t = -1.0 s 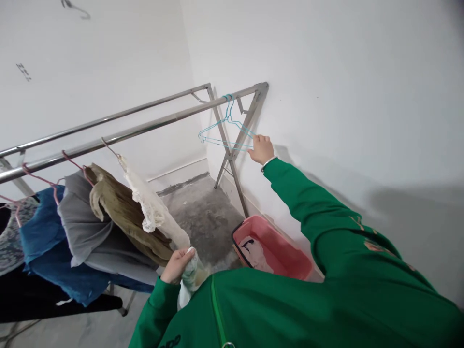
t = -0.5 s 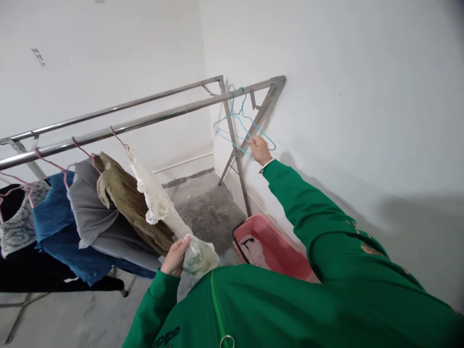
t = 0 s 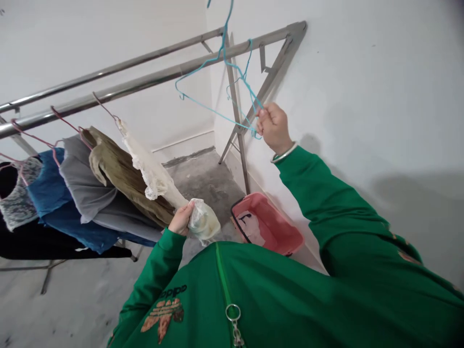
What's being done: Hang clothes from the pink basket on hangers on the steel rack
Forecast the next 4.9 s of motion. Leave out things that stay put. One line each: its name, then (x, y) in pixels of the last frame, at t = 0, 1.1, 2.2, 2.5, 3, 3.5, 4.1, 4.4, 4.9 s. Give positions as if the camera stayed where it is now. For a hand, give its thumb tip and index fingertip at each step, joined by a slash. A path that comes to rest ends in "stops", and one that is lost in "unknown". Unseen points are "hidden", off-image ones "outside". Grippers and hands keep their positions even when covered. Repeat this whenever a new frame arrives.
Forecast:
light blue wire hanger: (220, 85) (231, 209) (206, 190) (204, 201) (199, 192) (202, 194) (212, 190) (209, 190) (212, 196)
cream short-sleeved top: (203, 221) (207, 220) (197, 218) (205, 221) (200, 212) (204, 214) (220, 213) (215, 210) (213, 215)
left hand: (197, 200)/(200, 204) (210, 211)/(211, 210) (186, 203)/(184, 203) (181, 208)/(180, 208) (178, 202)/(177, 203) (182, 205)/(181, 204) (187, 206)/(186, 205) (186, 201)/(183, 206) (185, 204)/(183, 209)
right hand: (267, 115)/(261, 122) (227, 210)/(223, 213) (230, 221)/(226, 217) (241, 210)/(239, 211) (238, 199)/(233, 189) (232, 196)/(227, 197) (244, 192)/(240, 195) (245, 196)/(241, 192) (248, 203)/(242, 196)

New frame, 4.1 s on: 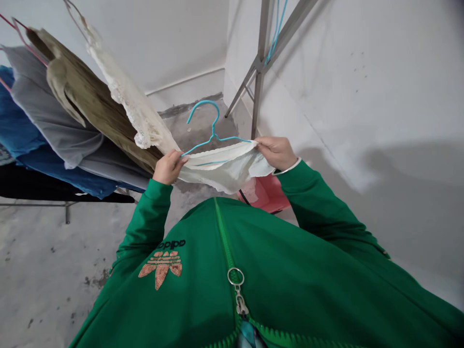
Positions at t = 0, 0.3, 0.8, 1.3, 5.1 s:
light blue wire hanger: (215, 141) (211, 141) (213, 149) (231, 143) hidden
cream short-sleeved top: (221, 168) (217, 165) (214, 170) (227, 176) (164, 88)
right hand: (254, 145)/(247, 149) (253, 151)/(248, 146) (255, 160)/(249, 151) (265, 155)/(261, 159) unknown

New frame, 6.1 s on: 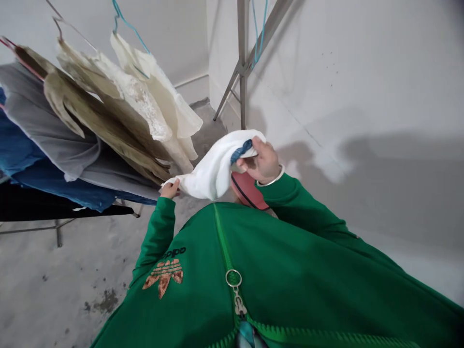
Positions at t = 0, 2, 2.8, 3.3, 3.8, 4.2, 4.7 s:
light blue wire hanger: (259, 29) (259, 29) (259, 29) outside (256, 101) (247, 172) (227, 174)
white top with blue trim: (216, 169) (211, 161) (197, 187) (202, 186) (195, 178) stops
right hand: (253, 131)/(242, 154) (246, 110)/(249, 123) (255, 2)/outside (269, 37)/(266, 30) unknown

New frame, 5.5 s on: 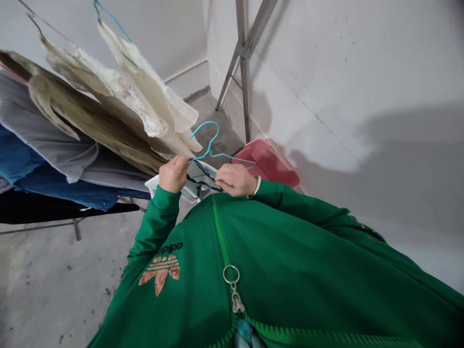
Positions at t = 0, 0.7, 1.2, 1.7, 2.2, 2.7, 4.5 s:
light blue wire hanger: (214, 158) (182, 161) (177, 158) (179, 157) (195, 149) (200, 146) outside
white top with blue trim: (194, 184) (183, 180) (187, 173) (186, 167) (205, 172) (206, 164) (242, 79)
left hand: (189, 162)/(190, 160) (160, 167)/(161, 165) (157, 164)/(159, 164) (158, 164)/(160, 163) (165, 171)/(164, 170) (170, 166)/(169, 163) (185, 179)/(189, 175)
right hand: (216, 180)/(213, 179) (225, 163)/(224, 158) (228, 176)/(220, 170) (225, 152)/(220, 146) (228, 143)/(225, 146) (234, 142)/(231, 146) (262, 8)/(268, 37)

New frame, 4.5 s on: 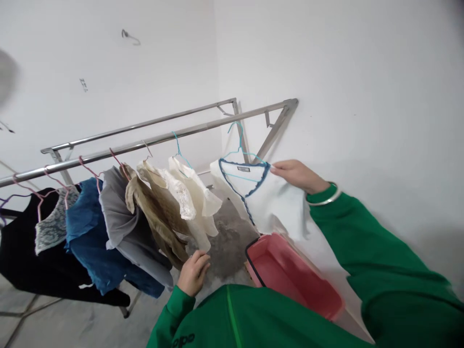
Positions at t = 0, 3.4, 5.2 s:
light blue wire hanger: (241, 157) (212, 150) (214, 159)
white top with blue trim: (261, 198) (205, 194) (371, 240)
bunch of assorted clothes on hangers: (120, 232) (171, 209) (167, 201)
left hand: (207, 263)/(211, 259) (162, 177)/(153, 161) (230, 207)/(219, 177)
right hand: (267, 170)/(272, 177) (221, 163)/(228, 151) (397, 214)/(376, 210)

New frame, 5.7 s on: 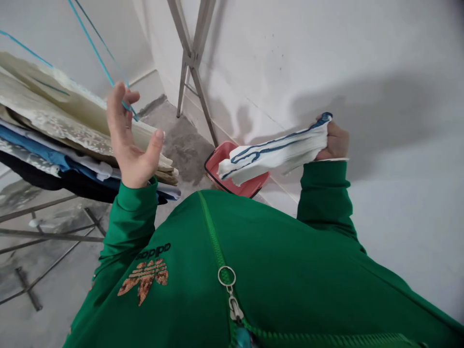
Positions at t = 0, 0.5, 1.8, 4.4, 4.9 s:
light blue wire hanger: (25, 48) (25, 48) (43, 66) outside outside
light blue wire hanger: (98, 53) (100, 36) stops
cream short-sleeved top: (62, 97) (62, 97) (118, 133) hidden hidden
white top with blue trim: (276, 155) (227, 174) hidden hidden hidden
left hand: (168, 142)/(123, 86) (153, 139)/(144, 114) (145, 155)/(146, 133) (74, 155)/(42, 134) unknown
right hand: (323, 119)/(317, 125) (218, 150)/(215, 152) (132, 154)/(113, 133) (169, 169)/(161, 159) (128, 166)/(119, 139)

